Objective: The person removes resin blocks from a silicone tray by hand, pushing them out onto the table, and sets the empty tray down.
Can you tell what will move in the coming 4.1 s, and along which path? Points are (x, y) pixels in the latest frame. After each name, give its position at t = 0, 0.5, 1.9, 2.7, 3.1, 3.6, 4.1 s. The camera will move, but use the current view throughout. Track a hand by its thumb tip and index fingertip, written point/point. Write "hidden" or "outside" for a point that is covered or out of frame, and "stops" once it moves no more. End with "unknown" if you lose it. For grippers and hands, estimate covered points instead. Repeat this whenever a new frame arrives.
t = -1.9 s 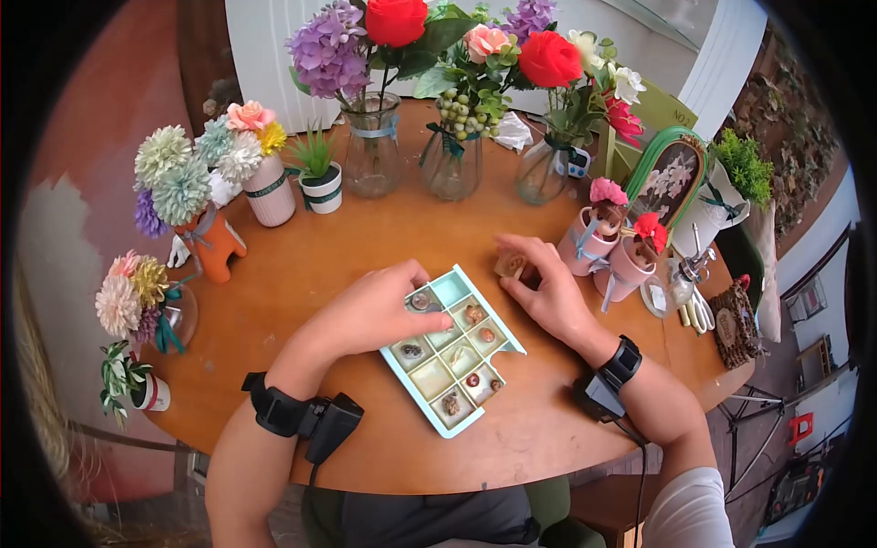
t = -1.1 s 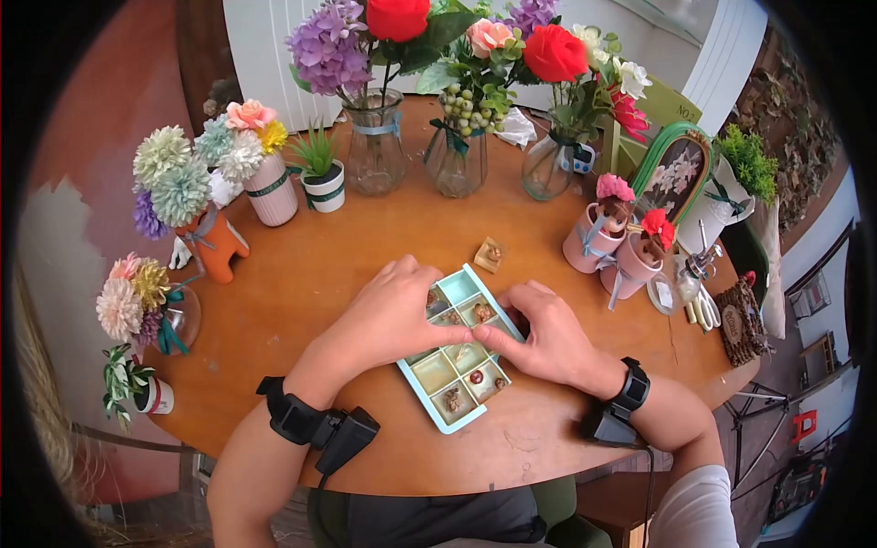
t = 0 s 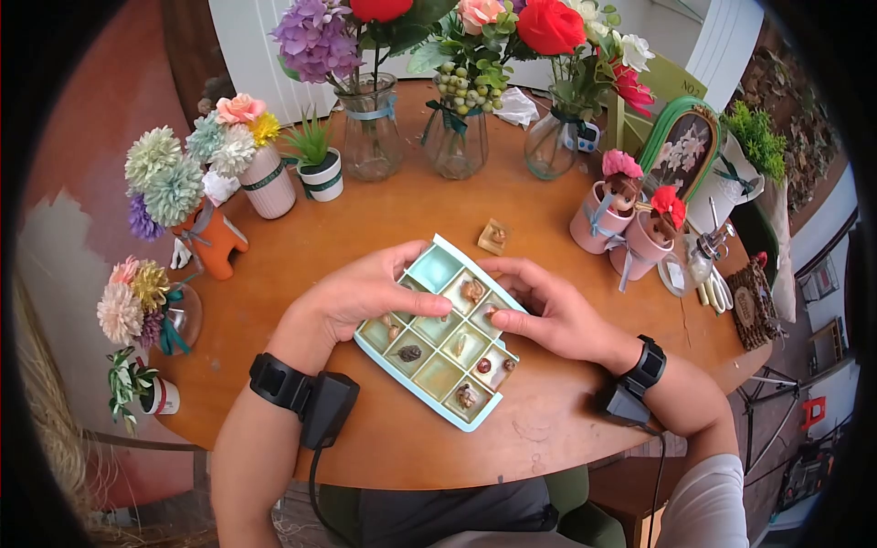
mint silicone tray: (438, 333) (435, 331) (444, 326) (444, 327) (448, 328) (452, 334) (458, 349)
resin block with orange shell: (489, 315) (489, 308) (507, 289) (479, 240) stops
resin block with tan spiral shell: (470, 290) (467, 288) (469, 281) (468, 283) (475, 284) (481, 286) (510, 267)
resin block with gray stone: hidden (404, 308) (412, 307) (412, 306) (415, 311) (419, 318) (424, 325)
resin block with brown speckled shell: (467, 397) (470, 395) (481, 386) (481, 388) (483, 390) (487, 395) (490, 409)
pale yellow resin block: (438, 375) (441, 374) (451, 367) (451, 370) (452, 371) (457, 375) (460, 393)
resin block with red shells: (491, 366) (492, 360) (501, 353) (501, 353) (504, 356) (509, 360) (512, 376)
resin block with slender white shell: (465, 345) (464, 341) (472, 334) (472, 334) (476, 337) (480, 341) (482, 358)
resin block with dark shell: (408, 353) (410, 354) (420, 348) (419, 352) (422, 351) (427, 354) (429, 374)
resin block with peach shells: (385, 330) (384, 330) (395, 327) (393, 328) (396, 330) (402, 333) (402, 354)
left hand: (456, 305)/(458, 266) (444, 299)/(458, 272) (454, 294)/(460, 269) (459, 288)/(459, 271) (465, 310)/(468, 264) (469, 307)/(473, 262) (477, 293)/(460, 289)
right hand: (494, 320)/(478, 265) (504, 292)/(475, 271) (516, 263)/(506, 265) (516, 256)/(502, 249) (500, 283)/(483, 280) (501, 299)/(482, 258) (514, 263)/(511, 271)

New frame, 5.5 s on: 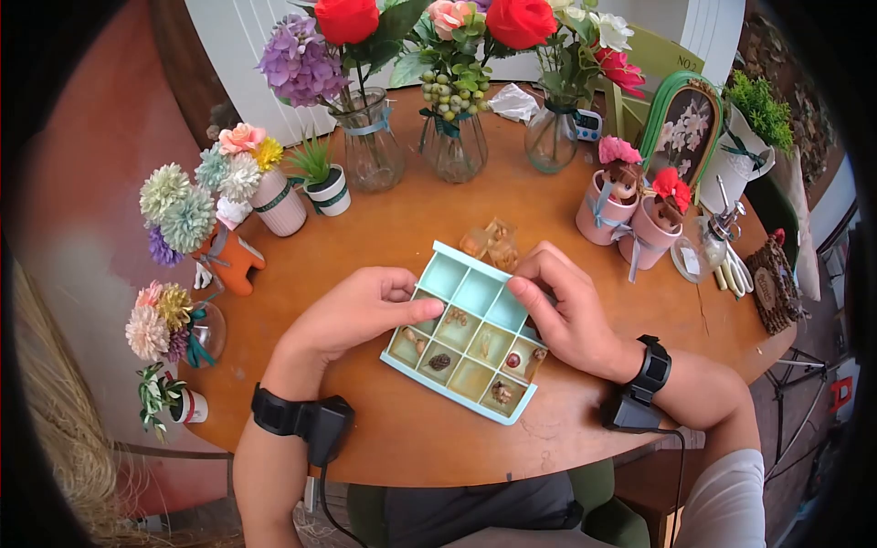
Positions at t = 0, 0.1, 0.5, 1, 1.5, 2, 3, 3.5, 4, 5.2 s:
mint silicone tray: (466, 334) (469, 327) (469, 327) (477, 327) (470, 331) (467, 331) (485, 307) (494, 308) (487, 298) (387, 209)
resin block with gray stone: hidden hidden (427, 302) (435, 298) (421, 294) (397, 296) hidden hidden (478, 364) (478, 364)
resin block with tiny shell pieces: (456, 325) (462, 318) (466, 316) (467, 309) (461, 324) (462, 319) (486, 302) (492, 301) (486, 283) (492, 283)
resin block with brown speckled shell: (502, 393) (507, 385) (509, 386) (510, 386) (501, 392) (506, 388) (533, 371) (542, 367) (541, 348) (441, 213)
pale yellow resin block: (470, 379) (475, 372) (477, 372) (480, 371) (471, 376) (475, 372) (504, 359) (512, 357) (509, 340) (403, 223)
resin block with red shells: (522, 359) (526, 351) (529, 351) (530, 350) (524, 357) (525, 353) (547, 334) (554, 328) hidden (429, 183)
resin block with slender white shell: (489, 344) (494, 336) (497, 336) (499, 336) (493, 341) (494, 337) (518, 320) (526, 317) (515, 302) (394, 194)
resin block with dark shell: (438, 362) (444, 354) (445, 353) (450, 355) (440, 357) (445, 354) (469, 346) (476, 348) (472, 331) (366, 237)
resin block with peach shells: (410, 344) (414, 337) (416, 335) (416, 335) (417, 335) (418, 335) (432, 339) (439, 325) (433, 333) (332, 254)
left hand: (441, 302)/(437, 308) (445, 295)/(447, 301) (429, 281)/(454, 295) (487, 298)/(451, 291) (469, 291)/(461, 281) (405, 268)/(432, 269) (463, 306)/(462, 272) (473, 335)/(483, 312) (468, 307)/(480, 289) (335, 214)/(353, 205)
right hand: (513, 288)/(522, 289) (513, 276)/(518, 277) (496, 296)/(490, 293) (494, 293)/(493, 292) (496, 296)/(488, 294) (494, 294)/(490, 294) (519, 255)/(492, 266) (521, 247)/(497, 264) (506, 303)/(497, 264) (500, 301)/(500, 260)

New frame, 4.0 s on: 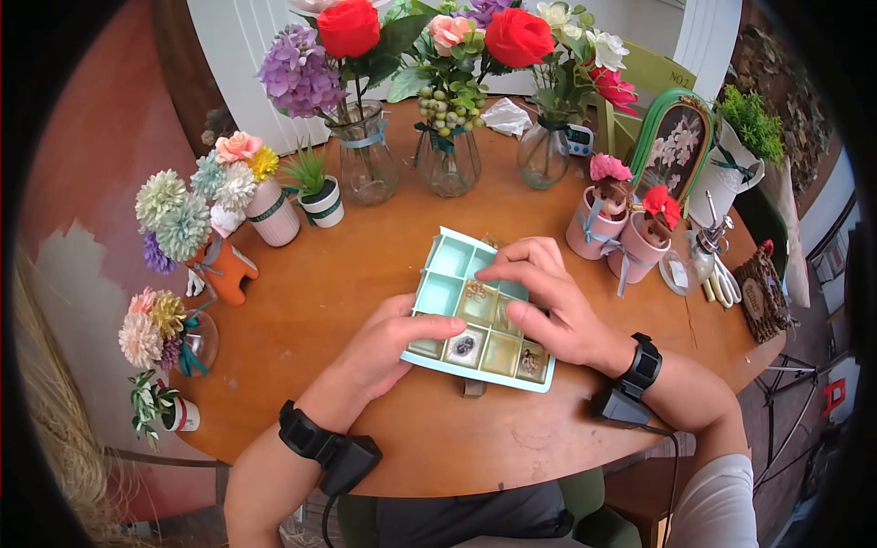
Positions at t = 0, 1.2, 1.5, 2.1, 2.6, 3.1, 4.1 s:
mint silicone tray: (480, 312) (382, 224) (400, 233) (437, 270) (442, 272) (438, 272) (433, 271)
resin block with tiny shell pieces: (478, 299) (483, 298) (461, 308) stops
resin block with brown speckled shell: (532, 362) (437, 229) (460, 247) (507, 288) (525, 277) (516, 277) (512, 274)
pale yellow resin block: (500, 353) (398, 238) (423, 255) (475, 300) (495, 296) (488, 294) (481, 294)
resin block with red shells: hidden (424, 199) (447, 214) (496, 249) (505, 241) (498, 242) (491, 245)
resin block with slender white shell: (507, 316) (390, 209) (414, 221) (465, 262) (477, 259) (472, 258) (465, 256)
resin block with dark shell: (465, 345) (361, 251) (386, 264) (441, 315) (463, 318) (456, 314) (449, 311)
resin block with peach shells: (426, 347) (328, 267) (352, 276) (409, 331) (431, 345) (426, 339) (418, 334)
left hand: (461, 322)/(473, 303) (331, 228)/(348, 219) (360, 237)/(378, 225) (435, 293)/(435, 253) (456, 308)/(451, 259) (448, 301)/(445, 260) (442, 297)/(437, 256)
right hand: (498, 317)/(489, 280) (492, 316)/(492, 275) (499, 302)/(501, 253) (518, 270)/(509, 246) (530, 247)/(502, 268) (519, 251)/(496, 263) (505, 278)/(497, 261)

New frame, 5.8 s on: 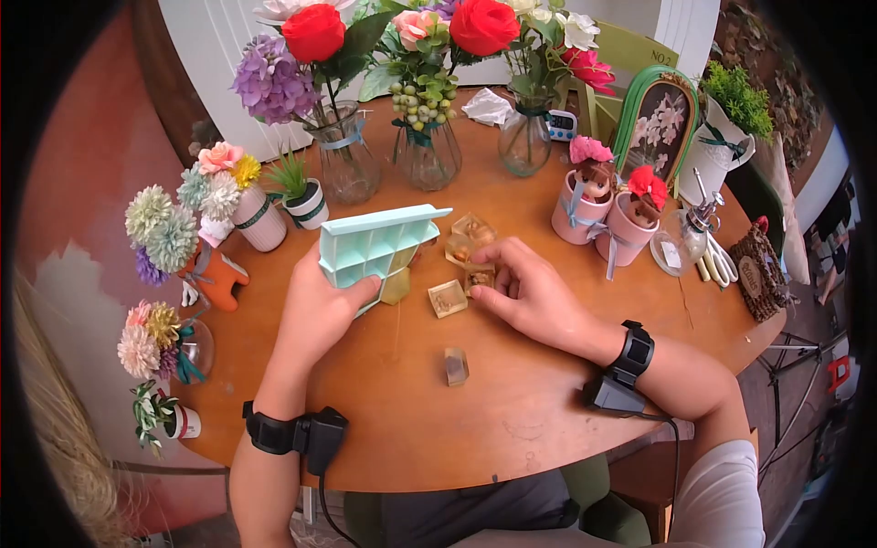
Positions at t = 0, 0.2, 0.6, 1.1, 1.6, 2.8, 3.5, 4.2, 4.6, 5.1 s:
mint silicone tray: (377, 249) (386, 249) (377, 251) (400, 251) (323, 231) (280, 247) (309, 262) (319, 241) (357, 236) (421, 255)
pale yellow resin block: (395, 285) (400, 286) (403, 283) (419, 292) (440, 268) stops
resin block with red shells: hidden hidden hidden hidden (363, 215) (401, 307) stops
resin block with slender white shell: (403, 258) (409, 259) (401, 255) (423, 258) (341, 228) (300, 245) (353, 329) stops
resin block with dark shell: hidden hidden hidden hidden (334, 272) (281, 281) hidden hidden (362, 279) (457, 299)
resin block with peach shells: hidden hidden hidden hidden hidden (261, 294) hidden hidden (334, 300) (435, 334)
left hand: (376, 275)/(365, 239) (384, 276)/(374, 241) (384, 273)/(371, 243) (404, 276)/(391, 248) (328, 248)/(309, 228) (286, 258)/(280, 234) (316, 281)/(312, 250) (321, 255)/(294, 245) (316, 227)/(329, 239) (431, 309)/(412, 251)
right hand: (480, 293)/(481, 264) (478, 293)/(478, 267) (462, 334)/(435, 299) (452, 335)/(423, 281) (465, 321)/(458, 273) (475, 305)/(473, 263) (474, 304)/(472, 264) (475, 306)/(473, 265) (475, 303)/(478, 244) (475, 292)/(499, 231)

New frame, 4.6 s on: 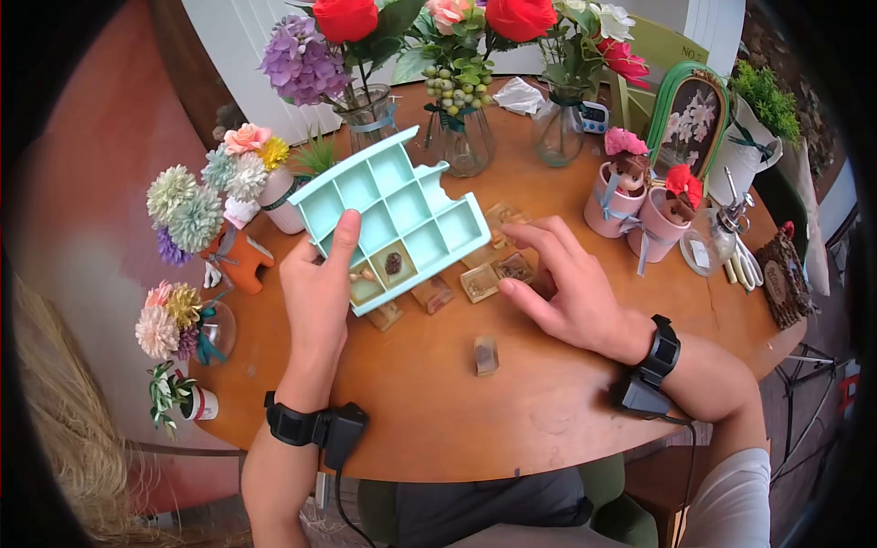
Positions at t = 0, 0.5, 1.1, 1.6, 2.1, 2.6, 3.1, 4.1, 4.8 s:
mint silicone tray: (389, 219) (456, 240) (441, 256) (432, 255) (402, 202) (395, 203) (473, 254) (468, 261) (531, 195)
resin block with dark shell: (393, 263) (491, 287) (481, 295) (505, 296) (511, 288) (494, 313) hidden hidden (485, 323)
resin block with peach shells: (363, 284) (467, 322) (454, 328) (458, 326) (377, 271) (365, 277) (407, 298) (409, 302) (329, 240)
left hand: (348, 208)/(360, 221) (465, 295)/(446, 236) (457, 291)/(447, 244) (458, 288)/(451, 247) (356, 231)/(376, 217) (369, 230)/(385, 224) (441, 281)/(419, 237) (452, 295)/(417, 225) (347, 239)/(340, 210)
right hand: (508, 292)/(513, 232) (510, 280)/(536, 219) (506, 282)/(503, 229) (498, 327)/(510, 277) (507, 309)/(509, 275) (506, 301)/(494, 285) (502, 353)/(496, 268) (515, 326)/(505, 287) (596, 229)/(565, 231)

